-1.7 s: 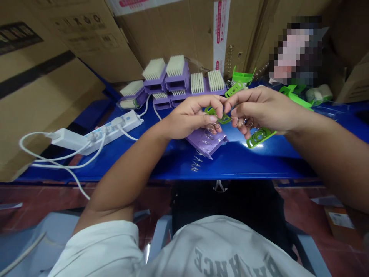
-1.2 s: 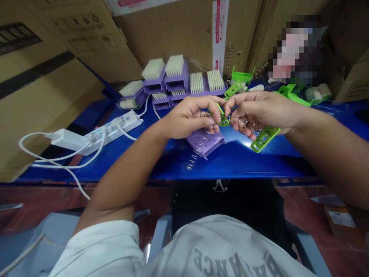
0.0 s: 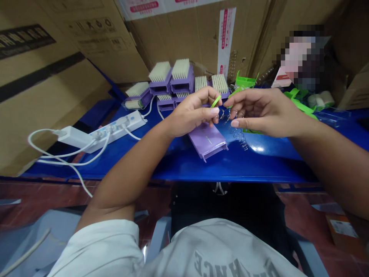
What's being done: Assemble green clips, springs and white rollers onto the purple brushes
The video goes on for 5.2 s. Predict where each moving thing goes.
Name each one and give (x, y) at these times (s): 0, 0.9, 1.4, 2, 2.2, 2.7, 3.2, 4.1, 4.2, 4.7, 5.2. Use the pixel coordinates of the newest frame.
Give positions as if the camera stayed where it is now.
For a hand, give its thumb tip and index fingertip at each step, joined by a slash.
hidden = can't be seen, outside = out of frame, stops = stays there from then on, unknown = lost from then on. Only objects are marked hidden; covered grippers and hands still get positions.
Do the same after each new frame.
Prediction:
purple brush with white bristles: (206, 140) (206, 140) (206, 140) (206, 140) (206, 140) (202, 138) (198, 102) (204, 101) (203, 101) (209, 108) (209, 109)
green slotted plate with spring: (216, 102) (204, 108) (218, 113) (226, 116) (240, 112) (215, 119) (297, 62) (293, 67) (303, 58) (232, 106) (232, 107)
green slotted plate with spring: (249, 130) (269, 129) (280, 128) stops
left hand: (228, 110)/(217, 107) (214, 108)/(210, 87) (220, 111)/(212, 90) (226, 113)/(212, 92) (203, 150)/(217, 107) (194, 153)/(212, 130) (200, 122)/(202, 86) (206, 120)/(205, 87) (205, 119)/(203, 86) (211, 124)/(214, 93) (211, 124)/(215, 92)
right hand: (226, 129)/(223, 113) (233, 105)/(241, 95) (242, 122)/(240, 112) (223, 127)/(228, 111) (236, 99)/(248, 96) (226, 127)/(212, 117) (285, 71)/(278, 68) (284, 69)/(276, 69) (293, 60)/(286, 61) (231, 106)/(232, 102) (233, 102)/(232, 100)

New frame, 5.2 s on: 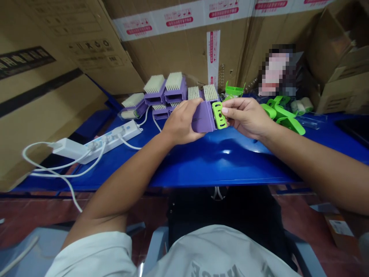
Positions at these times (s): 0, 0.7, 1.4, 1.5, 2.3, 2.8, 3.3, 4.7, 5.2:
purple brush with white bristles: (200, 118) (205, 118) (204, 119) (204, 118) (203, 116) (202, 117) (202, 119) (155, 77) (133, 103)
white roller: hidden hidden (248, 102) (247, 99) (225, 111) (222, 112) (220, 117) (179, 123) (125, 117)
left hand: (204, 131)/(206, 102) (205, 133)/(207, 104) (206, 132)/(207, 102) (205, 130)/(206, 101) (202, 125)/(204, 99) (201, 127)/(204, 100) (202, 127)/(207, 104) (147, 80)/(131, 44) (141, 97)/(129, 96)
right hand: (219, 112)/(220, 109) (221, 104)/(233, 102) (249, 101)/(247, 97) (245, 95)/(245, 92) (222, 112)/(215, 102) (219, 114)/(211, 104) (217, 119)/(209, 105) (209, 145)/(195, 153) (217, 130)/(208, 130)

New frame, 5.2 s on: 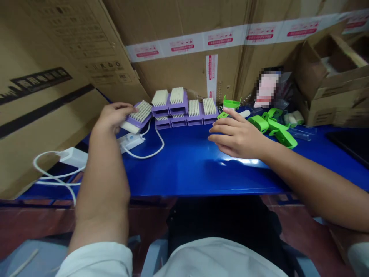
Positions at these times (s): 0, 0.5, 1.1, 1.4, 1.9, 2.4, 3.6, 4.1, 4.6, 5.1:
green slotted plate with spring: (257, 145) (257, 145) (257, 145) (257, 145) (257, 145) (257, 145) (257, 145) (257, 145) (241, 128) (181, 109)
purple brush with white bristles: (178, 101) (178, 101) (178, 101) (183, 104) (199, 124) (198, 141) (202, 158) (192, 143) stops
green curved clip: (258, 123) (258, 123) (258, 123) (258, 123) (258, 123) hidden (256, 122) (257, 114) (254, 104) (223, 121)
left hand: (146, 110)/(135, 109) (147, 103)/(143, 101) (181, 117)/(180, 95) (182, 120)/(183, 101) (197, 134)/(200, 111) (201, 153)/(204, 123) (190, 164)/(202, 149) (224, 144)/(229, 139) (237, 133)/(260, 117) (205, 123)/(192, 100)
right hand: (215, 142)/(207, 141) (251, 101)/(242, 96) (237, 114)/(230, 106) (252, 105)/(244, 101) (257, 108)/(252, 105) (246, 125)/(239, 122) (263, 128)/(246, 117) (255, 128)/(245, 104) (252, 127)/(247, 95) (221, 143)/(222, 111)

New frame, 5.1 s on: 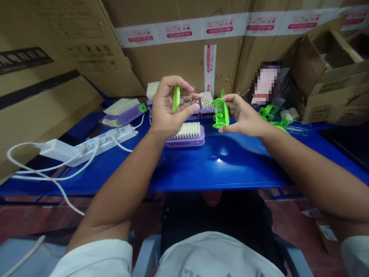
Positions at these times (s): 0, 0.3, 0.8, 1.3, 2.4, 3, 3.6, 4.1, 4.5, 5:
green slotted plate with spring: (176, 99) (179, 101) (182, 104) (177, 100) (181, 102) (204, 98) hidden hidden hidden hidden
purple brush with white bristles: (184, 135) (184, 135) (184, 135) (184, 135) (184, 135) (178, 118) (181, 112) (184, 119) (196, 121) (200, 120)
green curved clip: (220, 113) (219, 116) (219, 119) (217, 118) (220, 115) (236, 104) (233, 113) (231, 116) (222, 120) (226, 120)
left hand: (202, 115)/(188, 90) (200, 116)/(190, 91) (204, 117)/(193, 92) (200, 113)/(187, 87) (199, 129)/(179, 70) (177, 128)/(176, 109) (179, 125)/(178, 102) (182, 130)/(183, 106) (192, 134)/(195, 111) (197, 130)/(198, 106)
right hand: (217, 137)/(219, 104) (216, 138)/(217, 107) (216, 140)/(217, 108) (215, 139)/(216, 109) (218, 135)/(218, 108) (236, 121)/(234, 97) (231, 128)/(229, 106) (229, 132)/(224, 108) (218, 137)/(213, 112) (216, 138)/(213, 111)

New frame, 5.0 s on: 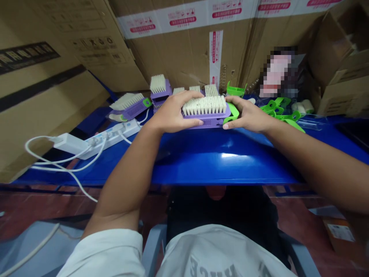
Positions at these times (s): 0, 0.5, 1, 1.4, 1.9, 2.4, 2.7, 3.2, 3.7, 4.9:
purple brush with white bristles: (205, 112) (206, 110) (212, 110) (216, 109) (212, 108) (216, 106) (217, 108) (210, 114) (211, 119) (210, 116)
green curved clip: (232, 113) (233, 111) (234, 115) (236, 110) (239, 103) (241, 101) (240, 106) (236, 111) (237, 116) (236, 109)
left hand: (201, 124)/(202, 98) (206, 124)/(205, 97) (210, 126)/(209, 98) (213, 126)/(211, 99) (212, 125)/(210, 99) (214, 125)/(213, 98) (214, 127)/(212, 100) (214, 126)/(211, 105) (214, 129)/(216, 111) (212, 126)/(214, 113)
right hand: (221, 132)/(218, 104) (214, 130)/(219, 102) (213, 130)/(219, 99) (214, 128)/(221, 100) (216, 123)/(224, 97) (219, 124)/(229, 94) (218, 128)/(225, 96) (223, 127)/(222, 106) (224, 131)/(220, 116) (225, 110)/(222, 112)

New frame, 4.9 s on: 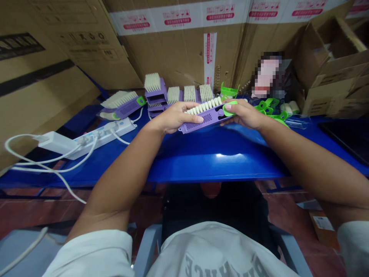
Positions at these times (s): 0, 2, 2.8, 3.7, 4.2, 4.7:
green slotted plate with spring: hidden (185, 91) (210, 116) (201, 107) (204, 107) (210, 113)
purple brush with white bristles: (205, 115) (205, 98) (214, 115) (206, 110) (209, 111) (212, 115)
green curved clip: (229, 109) (218, 122) hidden (205, 136) (206, 137) (203, 138)
left hand: (206, 124)/(209, 113) (208, 124)/(194, 74) (211, 144)/(205, 97) (206, 138)/(198, 103) (206, 140)/(203, 105) (213, 142)/(205, 97)
right hand: (219, 109)/(216, 112) (232, 106)/(221, 90) (218, 119)/(227, 106) (223, 111)/(222, 96) (251, 96)/(247, 93) (231, 110)/(236, 104)

